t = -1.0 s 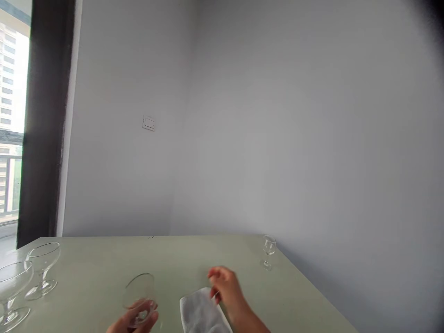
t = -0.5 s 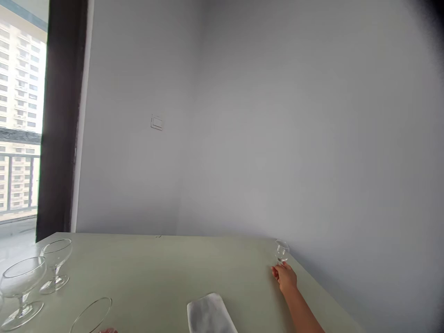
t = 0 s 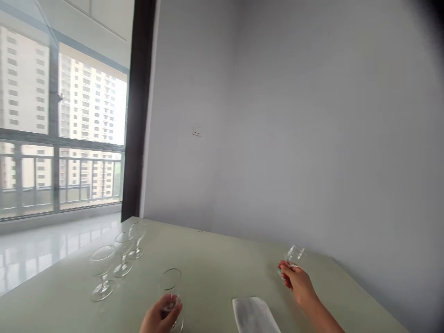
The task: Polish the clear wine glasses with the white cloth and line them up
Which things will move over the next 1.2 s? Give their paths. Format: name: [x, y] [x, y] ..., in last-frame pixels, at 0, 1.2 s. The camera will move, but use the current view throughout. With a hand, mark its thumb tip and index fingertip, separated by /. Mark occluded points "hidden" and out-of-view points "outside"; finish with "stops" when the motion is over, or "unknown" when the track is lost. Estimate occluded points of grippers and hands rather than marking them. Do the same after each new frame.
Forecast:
clear wine glass: [292, 259] [141, 318]
right hand: [279, 266]/[281, 264] outside/[141, 327]

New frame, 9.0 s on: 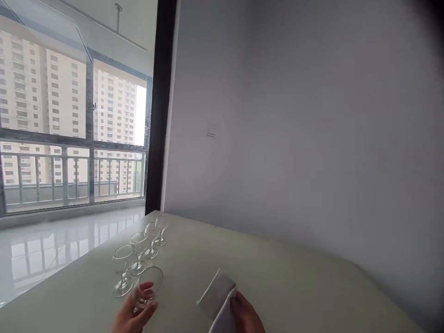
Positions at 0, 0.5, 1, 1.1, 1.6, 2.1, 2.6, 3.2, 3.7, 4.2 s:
clear wine glass: [146, 290] [217, 262] [219, 276] [218, 275] [217, 282] [225, 289] [230, 295] [229, 295] [231, 294] [238, 286]
white cloth: [221, 302] [242, 294] [263, 286] [267, 284] [230, 296] [228, 297] [238, 300] [239, 302] [240, 301] [243, 302]
left hand: [156, 295]/[151, 285] [215, 264]/[217, 253] [217, 280]/[216, 268] [216, 281]/[216, 268] [215, 288]/[219, 272] [214, 294]/[224, 275] [231, 313]/[229, 286] [220, 300]/[222, 300] [227, 302]/[223, 296] [225, 289]/[231, 278]

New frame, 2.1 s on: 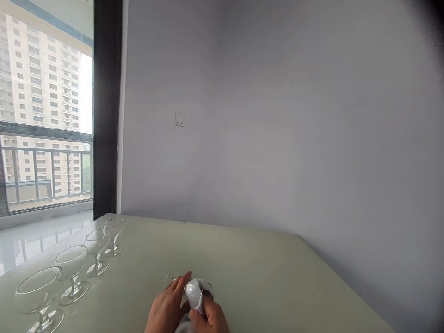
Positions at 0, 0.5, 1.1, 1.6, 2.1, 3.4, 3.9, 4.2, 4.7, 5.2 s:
clear wine glass: [191, 290] [196, 297] [195, 297] [197, 296] [204, 285] [200, 290] [204, 309] [191, 271] [184, 270] [182, 267]
white cloth: [194, 300] [203, 301] [205, 303] [206, 301] [209, 301] [207, 299] [210, 310] [233, 269] [199, 286] [190, 285]
left hand: [179, 299]/[191, 275] [196, 315]/[196, 287] [185, 305]/[187, 305] [193, 305]/[188, 300] [190, 292]/[197, 278] [194, 298]/[196, 282] [193, 309]/outside [179, 274]/[193, 288] [191, 283]/[190, 277] [187, 276]/[179, 278]
right hand: [189, 310]/[187, 296] [205, 324]/[198, 317] [201, 323]/[199, 310] [203, 319]/[200, 299] [205, 297]/[202, 290] [203, 306]/[201, 294] [229, 325]/[218, 330] [233, 274]/[228, 279] [201, 271]/[199, 277] [186, 302]/[185, 282]

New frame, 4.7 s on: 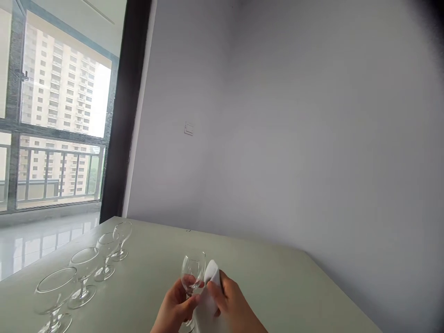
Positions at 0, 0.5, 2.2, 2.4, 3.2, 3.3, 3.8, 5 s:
clear wine glass: [192, 278] [189, 276] hidden [197, 278] [191, 292] [190, 293] [188, 266] [174, 266]
white cloth: [208, 296] [198, 294] [204, 286] [203, 283] [197, 271] [195, 274] [190, 307] [188, 307]
left hand: [200, 292]/[197, 287] [195, 285]/[186, 287] unknown
right hand: [211, 280]/[207, 287] [195, 312]/[193, 291] [221, 262]/[203, 295] unknown

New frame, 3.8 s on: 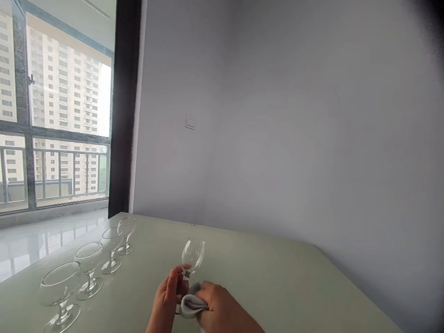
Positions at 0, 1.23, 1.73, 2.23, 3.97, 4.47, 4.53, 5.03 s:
clear wine glass: [191, 262] [176, 261] [178, 261] [170, 257] [192, 274] [269, 253] [272, 253] [273, 256]
white cloth: [193, 302] [190, 303] [183, 311] [185, 305] [198, 290] [198, 299] [198, 300] [198, 309]
left hand: [177, 268]/[189, 269] [184, 266]/[182, 258] [185, 267]/[185, 264] [176, 262]/[180, 259] [200, 288]/[200, 275] unknown
right hand: [201, 305]/[192, 306] [193, 296]/[190, 297] [192, 301]/[181, 302] [195, 287]/[189, 283] [197, 293]/[192, 289] [261, 260]/[263, 264] [264, 261]/[266, 265] [274, 266]/[276, 264]

